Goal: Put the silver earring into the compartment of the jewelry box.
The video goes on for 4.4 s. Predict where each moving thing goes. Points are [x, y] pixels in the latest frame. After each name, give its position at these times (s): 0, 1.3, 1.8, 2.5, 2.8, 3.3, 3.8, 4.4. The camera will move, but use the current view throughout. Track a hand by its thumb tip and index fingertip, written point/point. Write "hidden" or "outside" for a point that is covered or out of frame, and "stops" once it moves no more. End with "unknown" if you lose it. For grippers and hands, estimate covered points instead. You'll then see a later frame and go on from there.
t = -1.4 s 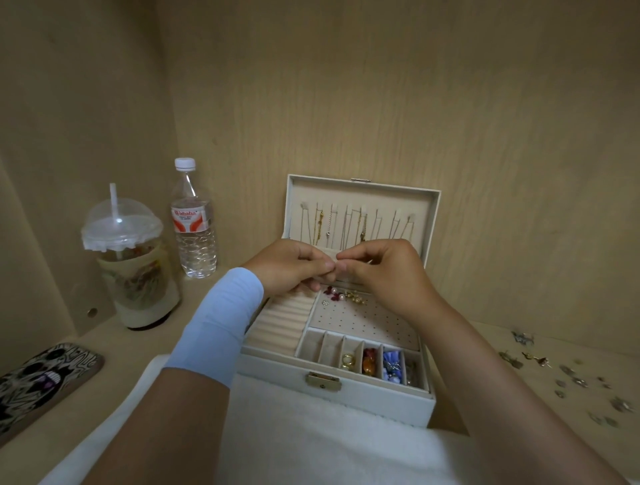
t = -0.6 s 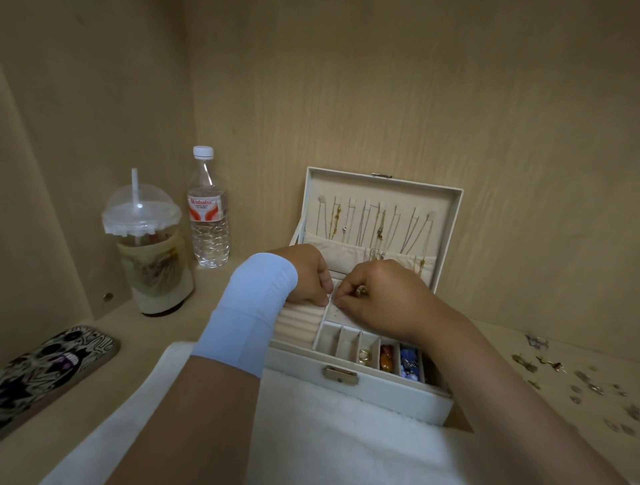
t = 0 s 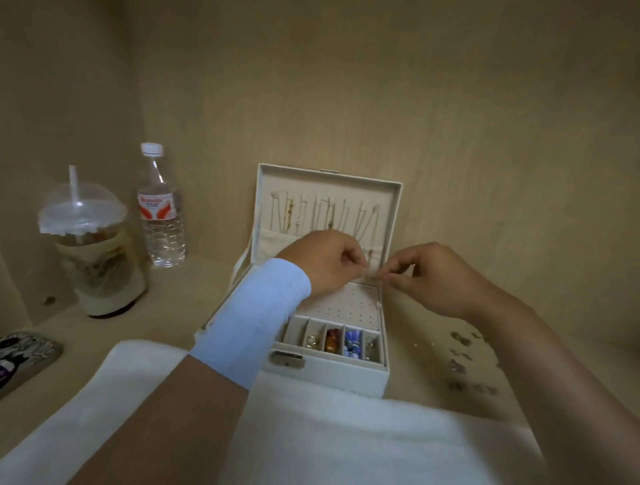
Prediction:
tiny pale stud earring: hidden [436, 307] [413, 267] [370, 285] [371, 285] [366, 288] [373, 292] [373, 292]
tiny pale stud earring: hidden [423, 299] [404, 269] [362, 253] [364, 250] [366, 249] [380, 249] [366, 289]
left hand: [361, 266]/[367, 268] [424, 297]/[432, 299] [414, 268]/[415, 271] [360, 248]/[362, 252] [362, 248]/[365, 254] [359, 246]/[372, 246] [383, 243]/[382, 246] [364, 291]/[369, 285]
right hand: [381, 278]/[377, 281] [443, 311]/[439, 314] [416, 268]/[417, 265] [372, 287]/[367, 284] [374, 286]/[367, 284] [372, 290]/[363, 287] [382, 255]/[382, 247] [370, 292]/[369, 288]

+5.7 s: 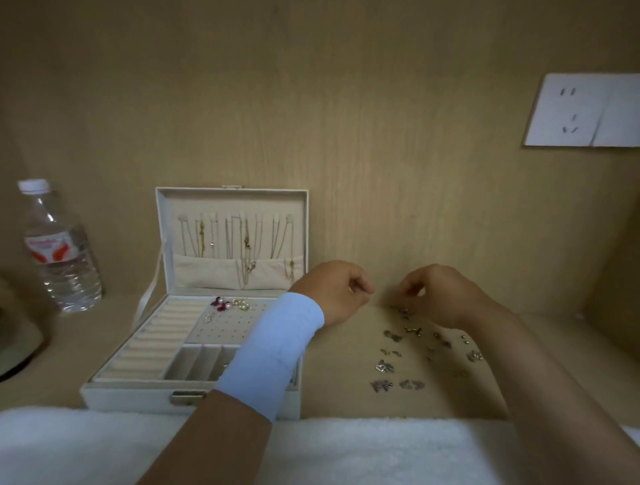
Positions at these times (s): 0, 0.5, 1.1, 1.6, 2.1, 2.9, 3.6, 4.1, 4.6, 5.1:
silver dangling earring: [406, 313] [411, 313] [400, 315] [388, 303] [315, 298] [209, 361] [205, 372] stops
silver dangling earring: hidden [404, 313] [381, 324] [380, 302] [306, 295] [192, 292] [204, 328] [216, 340] [205, 356] [207, 360]
left hand: [364, 293]/[373, 291] [403, 314]/[412, 314] [384, 305]/[383, 311] [370, 299]/[377, 302] [308, 297]/[313, 293] [189, 294]/[194, 293] [196, 295]/[207, 315] [202, 351]/[213, 361] [197, 340]/[208, 342] [340, 331]/[346, 332]
right hand: [400, 300]/[397, 302] [418, 316]/[407, 313] [408, 313]/[395, 304] [394, 305]/[388, 301] [317, 288]/[321, 278] [197, 356]/[199, 356] [204, 326]/[204, 320] [215, 328]/[220, 336] [205, 352]/[200, 359] [376, 335]/[368, 339]

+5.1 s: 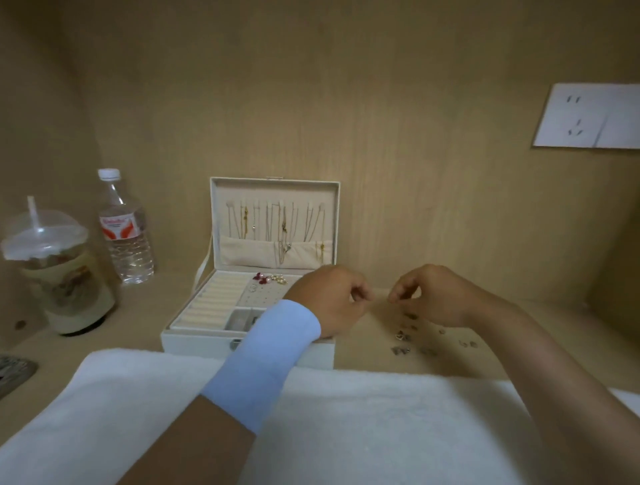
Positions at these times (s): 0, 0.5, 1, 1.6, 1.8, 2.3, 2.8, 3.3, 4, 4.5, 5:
pair of ornate silver earrings: [402, 337] [404, 333] [404, 314] [362, 282] [331, 277] [271, 257] [261, 263] [263, 271] [235, 310] [237, 318] [239, 325]
left hand: [368, 298]/[373, 300] [404, 339]/[403, 337] [396, 310]/[400, 313] [360, 279]/[359, 280] [327, 271]/[330, 270] [268, 248]/[269, 246] [260, 268]/[260, 264] [252, 277]/[253, 276] [233, 302]/[238, 298] [321, 279]/[327, 277] [404, 300]/[409, 297]
right hand: [397, 305]/[390, 308] [411, 340]/[408, 334] [411, 312]/[409, 316] [370, 273]/[368, 278] [336, 268]/[334, 273] [271, 248]/[271, 250] [264, 257]/[264, 252] [274, 266]/[273, 264] [233, 307]/[230, 307] [339, 271]/[337, 275] [415, 309]/[414, 312]

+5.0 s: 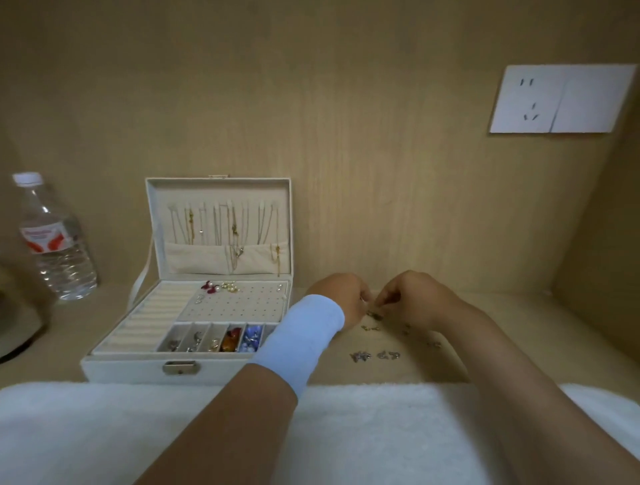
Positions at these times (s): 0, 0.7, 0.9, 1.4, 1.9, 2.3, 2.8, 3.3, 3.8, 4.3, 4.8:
gold stud earring: [377, 317] [372, 295] [367, 283] [340, 272] [230, 252] [191, 252] [188, 253] [199, 254] [242, 281] [245, 288] [245, 288]
gold stud earring: [370, 313] [360, 292] [361, 281] [334, 270] [226, 255] [190, 256] [188, 259] [196, 263] [209, 264] [209, 254] [220, 249]
left hand: [364, 302]/[370, 297] [361, 292]/[363, 294] [357, 282]/[369, 281] [330, 270]/[336, 270] [224, 257]/[232, 254] [191, 260]/[194, 255] [190, 264]/[192, 263] [198, 262]/[202, 265] [204, 263]/[210, 261] [208, 252]/[215, 254] [213, 249]/[225, 258]
right hand: [376, 310]/[376, 313] [376, 297]/[377, 303] [368, 292]/[366, 293] [338, 277]/[341, 272] [229, 252]/[230, 246] [192, 252]/[192, 246] [192, 256]/[191, 249] [203, 255]/[200, 253] [241, 275]/[243, 275] [245, 261]/[236, 258] [225, 253]/[221, 246]

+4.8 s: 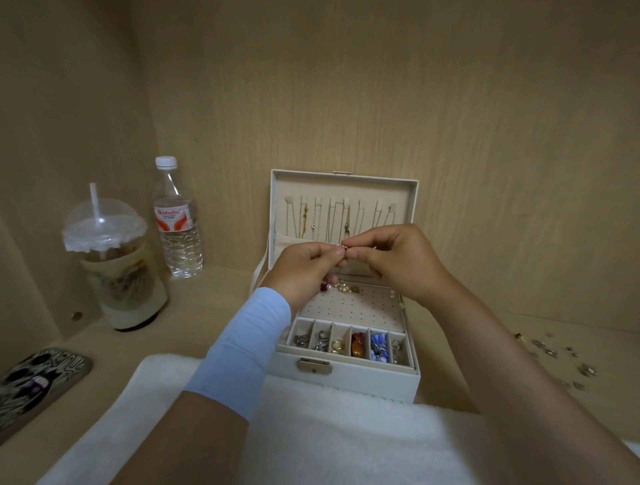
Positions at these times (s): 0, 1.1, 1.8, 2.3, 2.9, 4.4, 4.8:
gold stud earring: [345, 248] [356, 289] [362, 292] stops
silver bow earring: [488, 384] [488, 384] [488, 384] [488, 384] [488, 384] [370, 263] [320, 260]
silver bow earring: [480, 383] [480, 383] [480, 383] [480, 383] [487, 385] [364, 263] [315, 262]
left hand: [339, 248]/[349, 257] [356, 276]/[361, 282] [404, 268]/[409, 272] [490, 330]/[504, 340] [494, 393]/[484, 378] [373, 267]/[379, 263] [320, 264]/[320, 271]
right hand: [350, 253]/[345, 245] [359, 288]/[364, 292] [433, 267]/[421, 259] [525, 329]/[512, 329] [513, 377]/[502, 363] [377, 269]/[373, 264] [321, 265]/[322, 256]

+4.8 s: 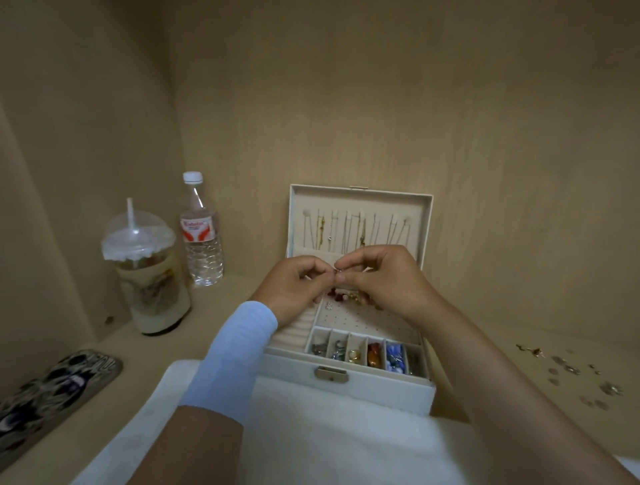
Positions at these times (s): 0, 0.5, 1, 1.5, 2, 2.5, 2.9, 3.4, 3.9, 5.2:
silver bow earring: [336, 272] [326, 300] [322, 312] stops
silver bow earring: [331, 274] [308, 268] [315, 274] [330, 273] [333, 286] [329, 312] [331, 317] [336, 320] stops
pair of silver heart earrings: [534, 405] [534, 405] [534, 405] [534, 405] [534, 405] [534, 405] [534, 405] [534, 405] [534, 405] [523, 319]
left hand: [336, 276]/[336, 283] [308, 266]/[309, 272] [310, 272]/[328, 268] [327, 276]/[330, 266] [328, 285]/[331, 283] [325, 313]/[330, 311] [323, 312]/[330, 304] [332, 306]/[336, 301] [499, 343]/[502, 344] [526, 323]/[529, 316]
right hand: [337, 277]/[338, 269] [324, 302]/[323, 299] [326, 309]/[322, 311] [335, 284]/[332, 267] [335, 291]/[332, 285] [333, 313]/[329, 314] [333, 312]/[329, 316] [349, 307]/[341, 303] [517, 358]/[505, 357] [536, 317]/[532, 321]

